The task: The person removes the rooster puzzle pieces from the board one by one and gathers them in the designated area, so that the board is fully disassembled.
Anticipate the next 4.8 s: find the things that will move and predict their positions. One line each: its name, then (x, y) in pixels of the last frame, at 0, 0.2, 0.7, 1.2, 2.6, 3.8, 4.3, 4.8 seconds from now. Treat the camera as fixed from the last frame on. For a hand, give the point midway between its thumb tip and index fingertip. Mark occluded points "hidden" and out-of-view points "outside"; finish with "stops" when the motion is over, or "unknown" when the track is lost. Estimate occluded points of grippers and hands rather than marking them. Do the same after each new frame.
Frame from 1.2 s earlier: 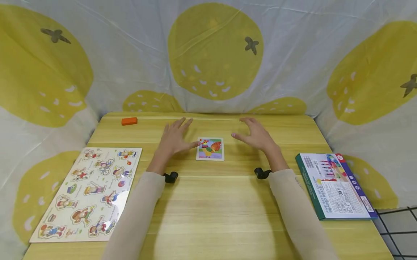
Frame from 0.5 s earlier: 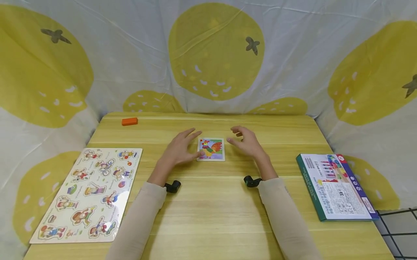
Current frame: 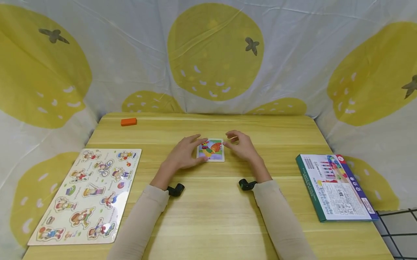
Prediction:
green and red corner puzzle piece: (218, 143) (218, 143) (218, 143) (218, 143) (218, 143) (217, 143) (221, 141) (238, 137)
left hand: (203, 149) (205, 151) (209, 155) stops
right hand: (220, 139) (219, 140) (217, 141) (216, 142) (217, 142) (211, 143) (216, 141) (235, 135)

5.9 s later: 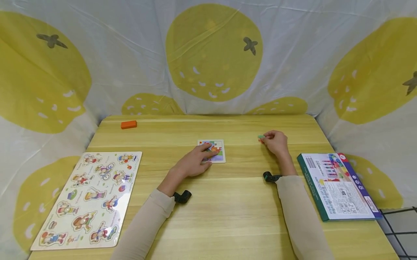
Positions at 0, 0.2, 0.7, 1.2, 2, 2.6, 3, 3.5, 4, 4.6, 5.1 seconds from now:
right hand: (259, 137) (259, 137) (258, 135) (237, 133) (217, 140) (212, 143) (211, 144) (210, 145) (210, 145) (210, 145) (214, 142)

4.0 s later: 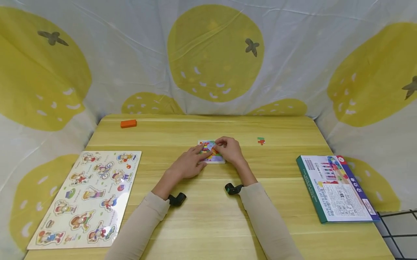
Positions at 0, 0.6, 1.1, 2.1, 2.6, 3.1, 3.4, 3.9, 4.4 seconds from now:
light blue and green edge puzzle piece: (212, 145) (211, 145) (215, 143) (251, 139) (250, 140) (249, 141) (249, 141) hidden hidden
right hand: (210, 145) (210, 145) (214, 142) (250, 136) (250, 137) (248, 138) (249, 138) (241, 139) (223, 140)

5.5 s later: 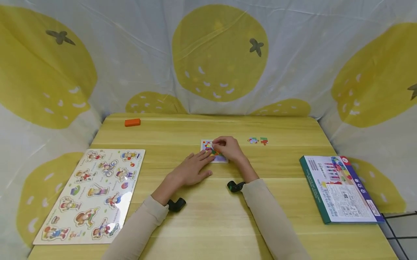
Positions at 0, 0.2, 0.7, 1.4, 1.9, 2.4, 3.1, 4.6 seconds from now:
rooster head corner puzzle piece: (207, 144) (207, 144) (207, 144) (206, 143) (206, 143) (209, 142) (225, 138) (243, 140)
right hand: (208, 144) (207, 145) (206, 145) (205, 145) (205, 144) (207, 141) (222, 137) (240, 137)

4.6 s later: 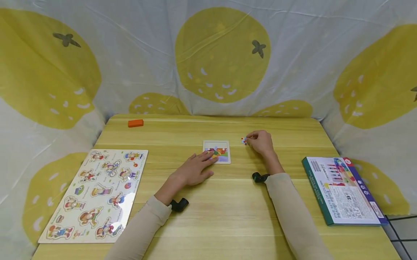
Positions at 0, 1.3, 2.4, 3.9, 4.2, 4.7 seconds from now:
right hand: (242, 138) (231, 144) (222, 150) (221, 151) (221, 150) (224, 148)

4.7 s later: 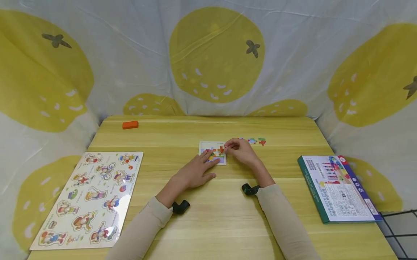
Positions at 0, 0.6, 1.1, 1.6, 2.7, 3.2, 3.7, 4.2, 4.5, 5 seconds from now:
orange-red rooster tail puzzle piece: (222, 150) (244, 147) (257, 151) (264, 151) stops
right hand: (221, 149) (242, 147) (256, 148) (264, 148) (266, 145) (254, 142) (229, 142) (216, 146) (214, 147) (212, 148)

